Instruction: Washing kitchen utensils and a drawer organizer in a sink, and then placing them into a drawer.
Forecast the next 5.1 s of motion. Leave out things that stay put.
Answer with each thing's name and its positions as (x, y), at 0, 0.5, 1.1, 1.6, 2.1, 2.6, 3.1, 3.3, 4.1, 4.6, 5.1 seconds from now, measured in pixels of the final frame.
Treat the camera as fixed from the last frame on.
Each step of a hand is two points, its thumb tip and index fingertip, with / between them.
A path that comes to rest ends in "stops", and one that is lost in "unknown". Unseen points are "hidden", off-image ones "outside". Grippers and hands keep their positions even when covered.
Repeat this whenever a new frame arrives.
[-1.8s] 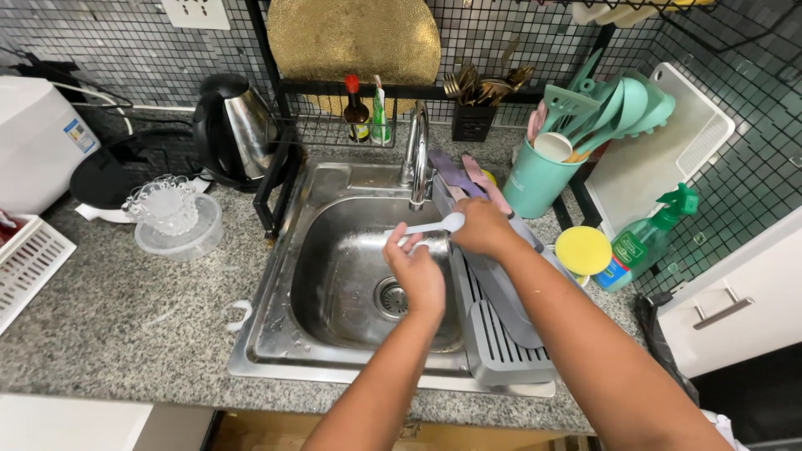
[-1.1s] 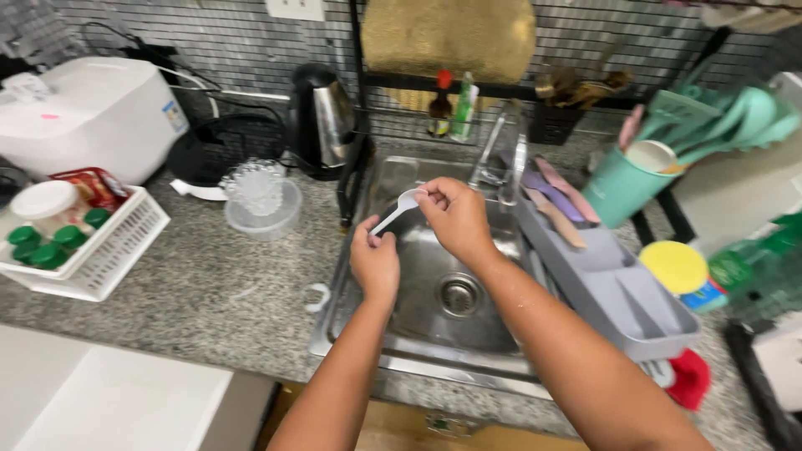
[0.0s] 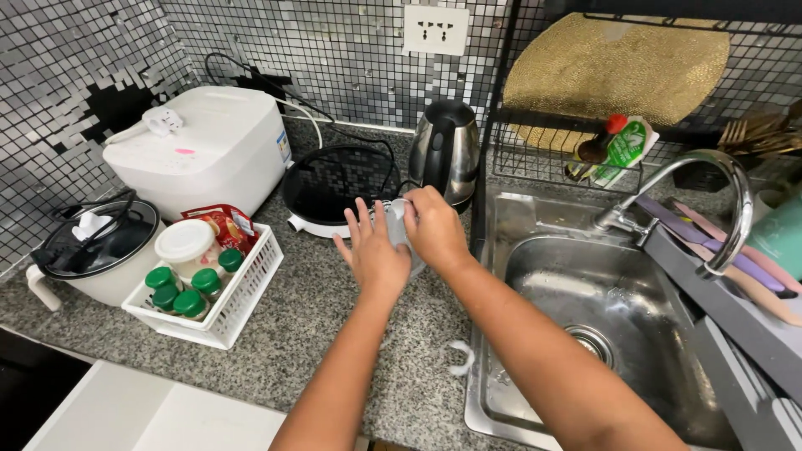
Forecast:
white plastic spoon: (393, 204) (383, 212) (371, 221) stops
gray cutlery drawer organizer: (739, 319) (739, 319) (739, 319) (739, 319) (739, 319) (739, 319) (739, 319) (739, 319) (739, 319) (739, 319) (753, 342)
bunch of pastel knives (purple and peach): (721, 254) (721, 254) (721, 254) (721, 254) (721, 254) (721, 254) (702, 244) (691, 240) (737, 273) (758, 318) (770, 353)
pink knife: (742, 248) (742, 248) (742, 248) (742, 248) (742, 248) (724, 248) (703, 239) (695, 234) (742, 265) (754, 323) (759, 357)
left hand: (399, 248)/(376, 203) (420, 234)/(372, 190) (531, 245)/(519, 199) (757, 305)/(753, 263) (765, 299)/(746, 262) (731, 283)/(702, 259) (717, 257)/(665, 246) (704, 254)/(659, 246) (781, 272)/(758, 281) (790, 332)/(773, 327) (796, 387)/(774, 372)
right hand: (407, 204)/(407, 198) (429, 226)/(429, 202) (535, 242)/(559, 190) (768, 273)/outside outside (765, 270)/(755, 261) (722, 255)/(721, 256) (691, 255)/(725, 253) (761, 301)/(769, 282) outside/(788, 353) outside/(789, 350)

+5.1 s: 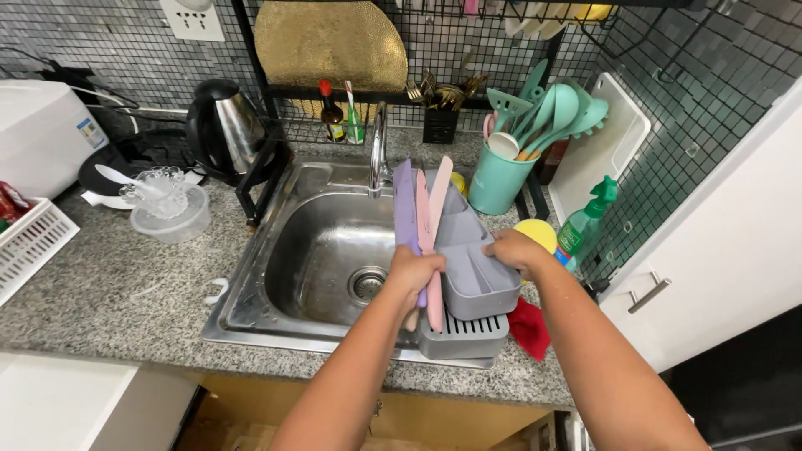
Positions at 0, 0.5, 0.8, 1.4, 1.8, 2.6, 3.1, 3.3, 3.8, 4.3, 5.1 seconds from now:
gray cutlery drawer organizer: (465, 248) (462, 243) (440, 245) (373, 256) (329, 226) (286, 180) (269, 176) (267, 176) (287, 175) (296, 206) (315, 257)
bunch of pastel knives (purple and peach): (415, 238) (406, 252) (385, 263) (292, 256) (230, 245) (222, 216) (216, 210) (208, 210) (208, 207) (191, 204) (207, 257)
pink knife: (427, 248) (418, 260) (398, 269) (315, 262) (261, 253) (267, 237) (266, 231) (260, 230) (262, 233) (235, 235) (237, 276)
left hand: (442, 263)/(437, 257) (430, 280)/(425, 273) (410, 281)/(404, 274) (323, 272)/(324, 269) (271, 253)/(272, 251) (285, 252)/(258, 242) (269, 240)/(250, 236) (278, 237)/(245, 236) (280, 244)/(243, 241) (237, 248)/(208, 233) (225, 299)/(207, 273)
right hand: (483, 249)/(483, 249) (489, 241)/(487, 237) (463, 239)/(466, 237) (391, 235)/(390, 235) (349, 229)/(336, 230) (287, 197)/(287, 204) (263, 201)/(266, 207) (260, 203)/(260, 204) (286, 191)/(284, 198) (304, 219)/(310, 219) (307, 298)/(312, 275)

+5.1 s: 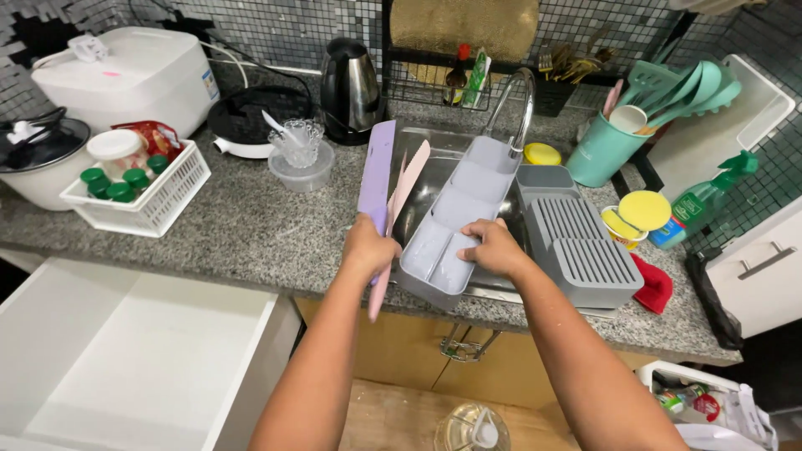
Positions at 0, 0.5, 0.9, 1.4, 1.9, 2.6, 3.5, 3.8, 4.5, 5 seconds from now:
gray cutlery drawer organizer: (460, 219) (416, 244) (346, 266) (300, 286) (306, 331) (221, 370) (141, 409) (116, 437) (95, 417) (129, 389)
bunch of pastel knives (purple and peach): (381, 210) (339, 238) (251, 261) (157, 267) (127, 266) (119, 293) (99, 312) (73, 314) (38, 304) (72, 307)
pink knife: (391, 232) (351, 262) (266, 289) (183, 295) (158, 289) (137, 324) (120, 335) (95, 338) (45, 346) (72, 345)
left hand: (396, 250)/(371, 226) (358, 283)/(330, 256) (267, 312)/(242, 284) (186, 327)/(154, 308) (179, 323)/(129, 310) (135, 347)/(118, 313) (123, 355)/(118, 326) (98, 360)/(83, 327) (43, 373)/(32, 333) (70, 368)/(60, 332)
right hand: (461, 256)/(462, 236) (410, 300)/(411, 274) (323, 333)/(332, 308) (223, 366)/(254, 346) (197, 305)/(235, 320) (223, 272)/(216, 277) (149, 379)/(140, 339) (126, 403)/(123, 361) (100, 383)/(105, 358) (133, 356)/(134, 336)

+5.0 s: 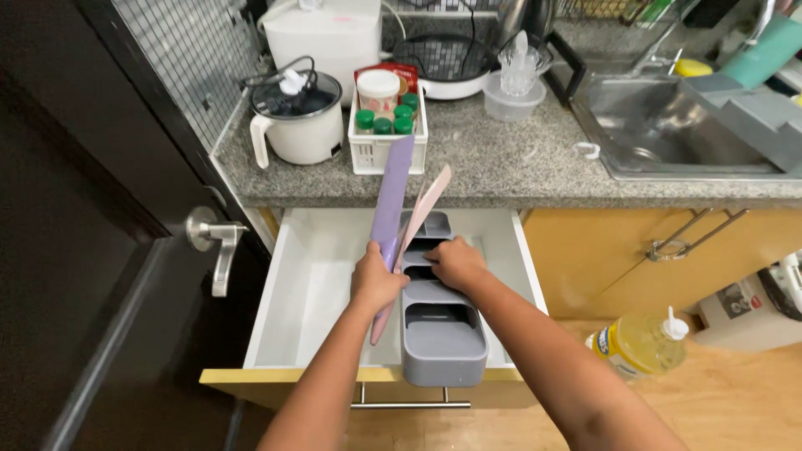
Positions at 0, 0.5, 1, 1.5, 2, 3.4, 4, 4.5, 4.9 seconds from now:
gray cutlery drawer organizer: (439, 298) (434, 287) (424, 276) (428, 280) (440, 285) (449, 303) (443, 298) stops
bunch of pastel knives (purple and peach): (391, 228) (394, 236) (393, 236) (414, 254) (413, 269) (414, 286) (424, 288) stops
pink knife: (399, 261) (400, 264) (398, 261) (404, 281) (406, 293) (415, 306) (433, 301) (445, 300) (455, 296)
left hand: (406, 279)/(380, 253) (406, 284)/(383, 263) (394, 285)/(377, 264) (393, 295)/(387, 274) (393, 311)/(390, 278) (424, 308)/(404, 290) (440, 297)/(437, 294) (450, 303)/(450, 301) (444, 304)/(428, 295)
right hand: (437, 269)/(424, 255) (433, 263)/(421, 254) (430, 252)/(429, 252) (437, 256)/(439, 256) (447, 271)/(450, 260) (472, 301)/(471, 276) (442, 291)/(438, 300) (438, 291)/(446, 299) (458, 289)/(461, 294)

